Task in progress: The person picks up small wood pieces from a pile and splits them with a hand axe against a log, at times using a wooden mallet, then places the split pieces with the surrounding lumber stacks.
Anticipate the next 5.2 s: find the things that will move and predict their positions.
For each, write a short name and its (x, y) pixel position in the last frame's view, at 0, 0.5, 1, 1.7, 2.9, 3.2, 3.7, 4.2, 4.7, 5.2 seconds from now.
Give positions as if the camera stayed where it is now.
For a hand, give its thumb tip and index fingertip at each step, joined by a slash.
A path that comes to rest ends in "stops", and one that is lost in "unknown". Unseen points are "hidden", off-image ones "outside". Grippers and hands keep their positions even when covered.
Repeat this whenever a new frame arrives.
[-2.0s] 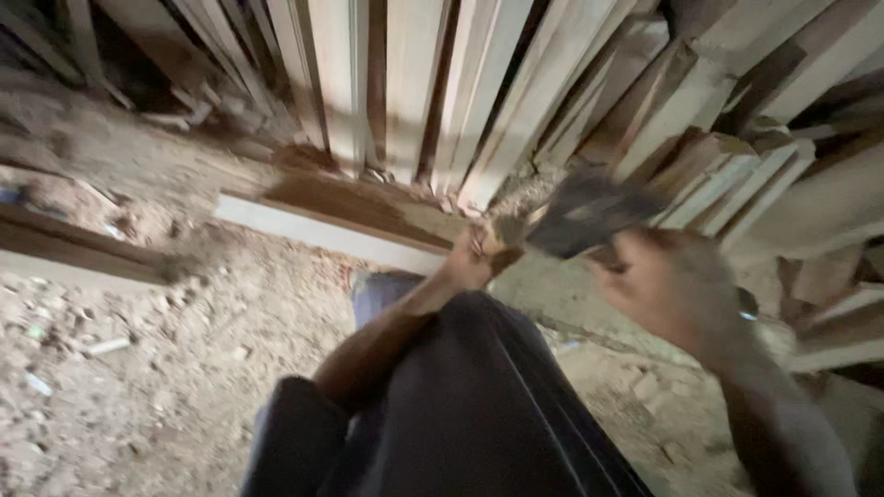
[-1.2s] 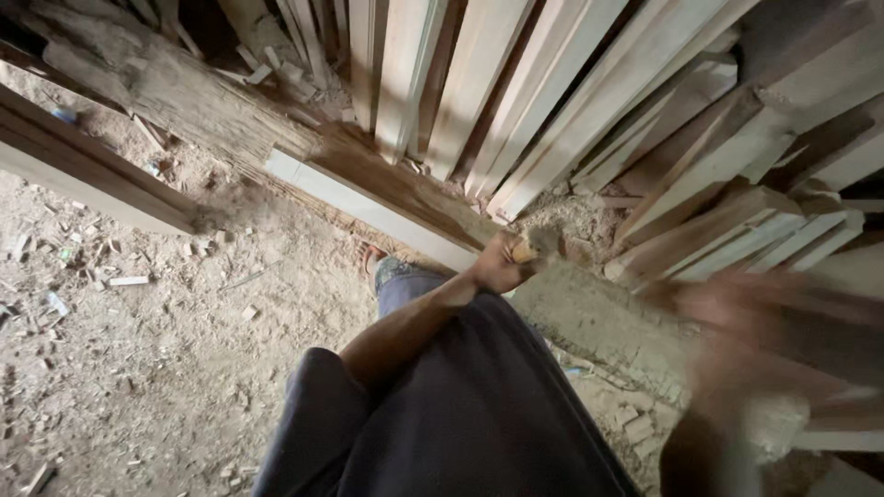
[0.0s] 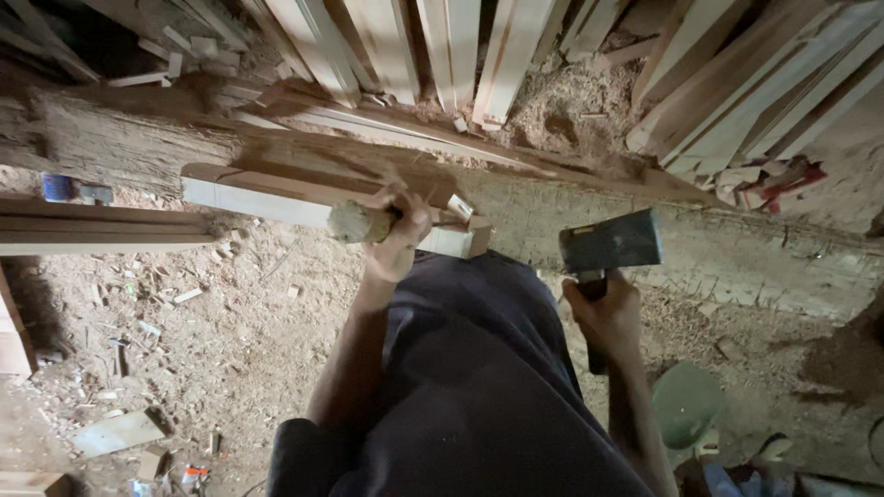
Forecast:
hand axe with dark head: (605, 262) (670, 230) (511, 211) (427, 180) (81, 131) outside outside (290, 125) (343, 169) (363, 180)
wooden-handled chisel: (370, 222) (413, 231) (376, 233) (103, 165) (128, 146) (133, 134) (173, 131) (187, 126) (75, 122) (94, 174)
left hand: (420, 216)/(409, 218) (456, 218)/(441, 232) (428, 210)/(417, 210) (154, 157)/(125, 144) (159, 150)/(160, 139) (157, 136)/(157, 141) (193, 131)/(194, 136) (211, 138)/(220, 122) (100, 95)/(103, 108) (141, 163)/(125, 171)
right hand: (566, 282)/(583, 284) (599, 240)/(619, 240) (489, 228)/(502, 219) (395, 218)/(408, 216) (90, 175)/(78, 144) outside outside (272, 164)/(296, 151) (320, 199)/(345, 175) (342, 212)/(369, 196)

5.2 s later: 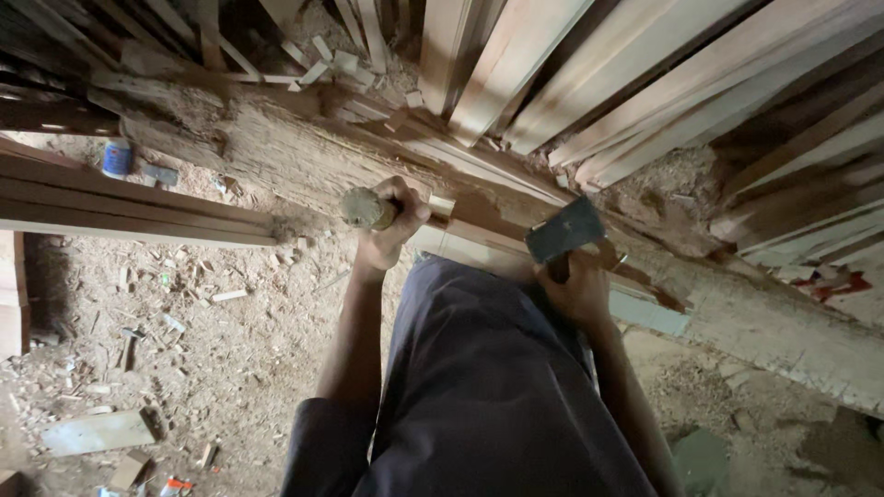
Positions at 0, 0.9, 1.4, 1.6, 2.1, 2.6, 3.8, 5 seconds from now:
hand axe with dark head: (564, 242) (480, 224) (568, 230) (565, 237) (547, 260) (558, 259) (590, 61) (541, 31)
wooden-handled chisel: (376, 210) (406, 228) (361, 226) (389, 210) (378, 225) (445, 142) (487, 138) (463, 140)
short notched wood piece: (525, 269) (525, 269) (534, 263) (537, 266) (528, 268) (553, 268) stops
left hand: (426, 208)/(405, 212) (447, 221)/(444, 210) (413, 196)/(392, 203) (419, 214)/(398, 230) (404, 211)/(379, 207) (470, 136)/(464, 153) (513, 149)/(504, 140) (490, 145)/(479, 149)
right hand: (538, 269)/(560, 257) (496, 228)/(506, 217) (543, 253)/(551, 227) (544, 265)/(550, 244) (542, 287)/(559, 273) (541, 288)/(560, 282) (571, 121)/(604, 79) (503, 62)/(545, 35)

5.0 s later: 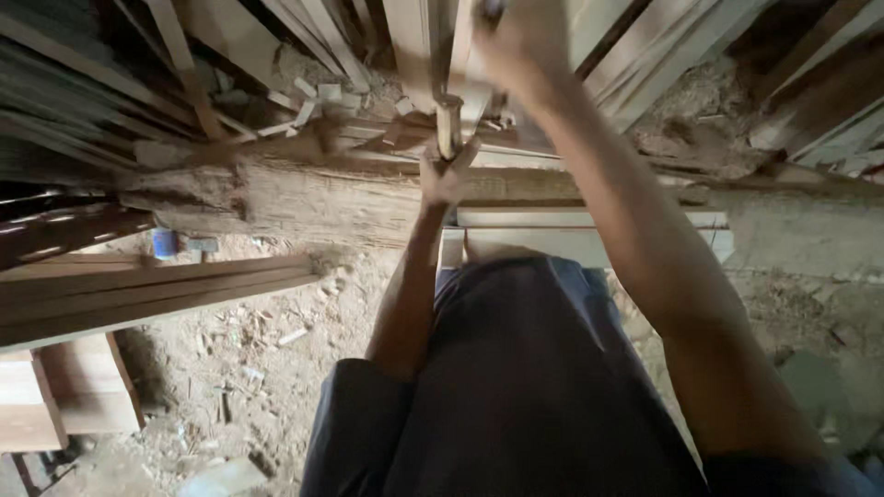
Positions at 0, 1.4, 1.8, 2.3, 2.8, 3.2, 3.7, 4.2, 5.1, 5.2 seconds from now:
hand axe with dark head: (490, 8) (735, 234) (737, 249) (734, 253) (758, 217) outside hidden hidden outside outside
wooden-handled chisel: (449, 138) (442, 199) (564, 203) (582, 178) (601, 163) (606, 153) (603, 148) (606, 141) (593, 140) (595, 144)
short notched wood piece: (573, 237) (549, 230) (424, 234) stops
left hand: (476, 135)/(467, 142) (477, 191)/(468, 208) (596, 200)/(582, 209) (613, 169)/(598, 185) (632, 165)/(620, 176) (636, 156)/(624, 162) (632, 151)/(613, 155) (631, 146)/(618, 141) (624, 139)/(605, 137) (623, 143)/(605, 142)
right hand: (462, 52)/(496, 10) (705, 243)/(712, 243) (709, 264)/(718, 264) (710, 271)/(717, 270) (726, 236)/(734, 233) (860, 62)/outside unknown

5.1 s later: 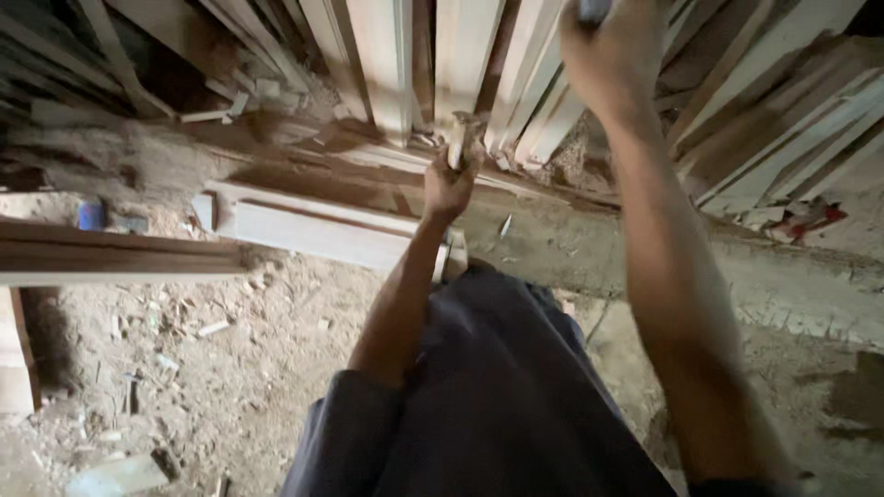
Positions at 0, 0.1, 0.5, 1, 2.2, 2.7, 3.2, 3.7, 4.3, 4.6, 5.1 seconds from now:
hand axe with dark head: (594, 8) (578, 22) (525, 68) (585, 222) (520, 76) (556, 36) outside (551, 172) (594, 245) (612, 251) (612, 251)
wooden-handled chisel: (457, 149) (458, 153) (456, 150) (407, 172) (459, 156) (449, 151) (446, 148) (447, 178) (304, 231) (292, 250) (340, 222)
short notched wood piece: (331, 231) (331, 231) (331, 231) (331, 231) (331, 231) (331, 231) (331, 231) (331, 231) (331, 231) (298, 219) (330, 205)
left hand: (482, 151)/(470, 148) (481, 155)/(470, 153) (479, 154)/(468, 147) (433, 182)/(415, 183) (479, 160)/(467, 145) (476, 147)/(456, 120) (465, 151)/(448, 134) (482, 180)/(471, 178) (355, 237)/(348, 197) (337, 257)/(307, 188) (377, 234)/(354, 165)

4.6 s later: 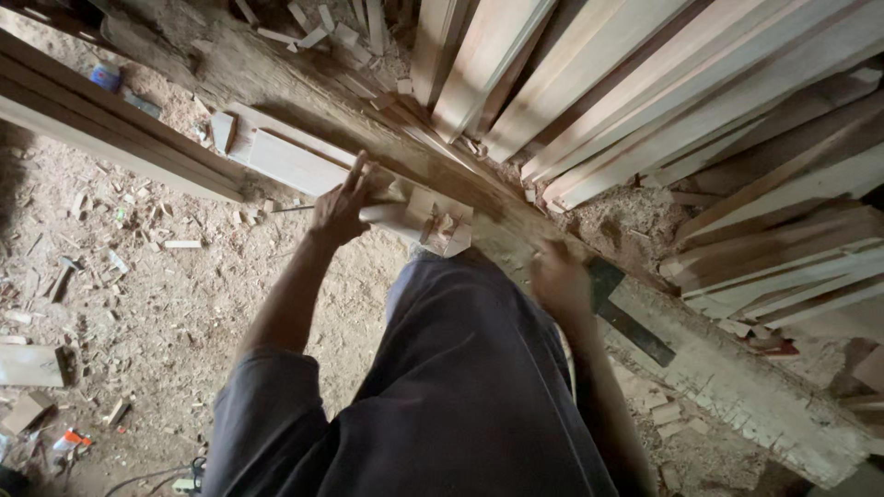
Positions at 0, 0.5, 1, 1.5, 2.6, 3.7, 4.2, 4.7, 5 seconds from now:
wooden-handled chisel: (338, 204) (395, 197) (423, 202) (430, 206) (488, 213) (648, 333) (672, 394) (715, 363) (678, 256)
short notched wood piece: (338, 177) (375, 176) (410, 189) (409, 191) (421, 193) (478, 224) (629, 208) (722, 143) (722, 143)
left hand: (374, 227)/(377, 154) (422, 221)/(431, 151) (440, 223)/(453, 172) (448, 228)/(453, 170) (490, 239)/(518, 223) (461, 231)/(496, 214) (720, 198)/(733, 210) (787, 215)/(806, 240) (676, 256)/(664, 253)
right hand: (534, 259)/(537, 239) (489, 219)/(469, 192) (540, 210)/(563, 185) (546, 200)/(554, 184) (544, 209)/(508, 212) (635, 320)/(645, 315) (666, 383)/(669, 377) (705, 358)/(709, 346) (719, 284)/(729, 265)

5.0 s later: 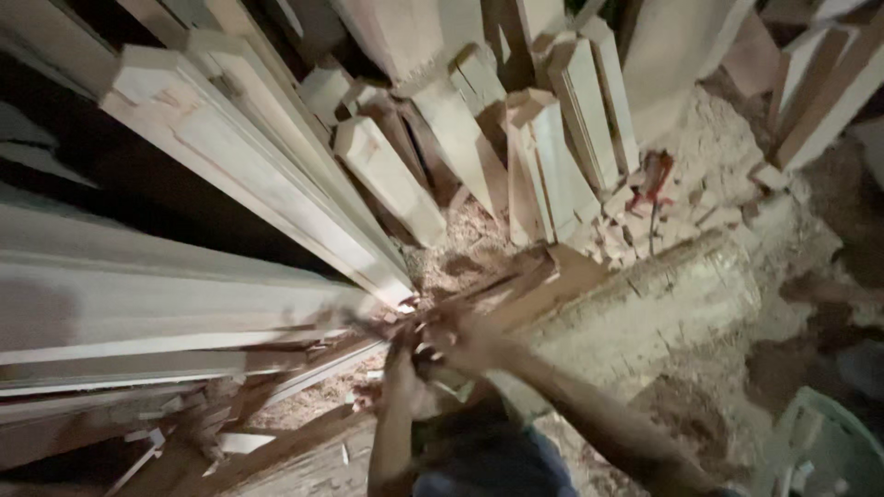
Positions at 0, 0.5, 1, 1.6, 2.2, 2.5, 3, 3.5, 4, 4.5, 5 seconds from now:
hand axe with dark head: (424, 423) (424, 423) (424, 423) (424, 423) (424, 423) (418, 424) (425, 409) (401, 434) (396, 436) outside (134, 472)
wooden-handled chisel: (401, 338) (310, 491) outside outside outside outside outside outside outside outside outside
short grooved wood piece: (539, 168) (520, 172) (510, 174) (261, 440) outside outside stops
left hand: (405, 334)/(412, 325) (301, 458)/(317, 457) outside outside outside outside outside outside outside outside (226, 496)/(229, 491)
right hand: (438, 326)/(431, 301) (513, 139)/(498, 104) (511, 264)/(488, 244) (366, 463)/(360, 415) (328, 475)/outside (398, 449)/(396, 426) (420, 423)/(408, 390) (399, 468)/(410, 454) (399, 468)/(408, 464) outside outside/(225, 488)

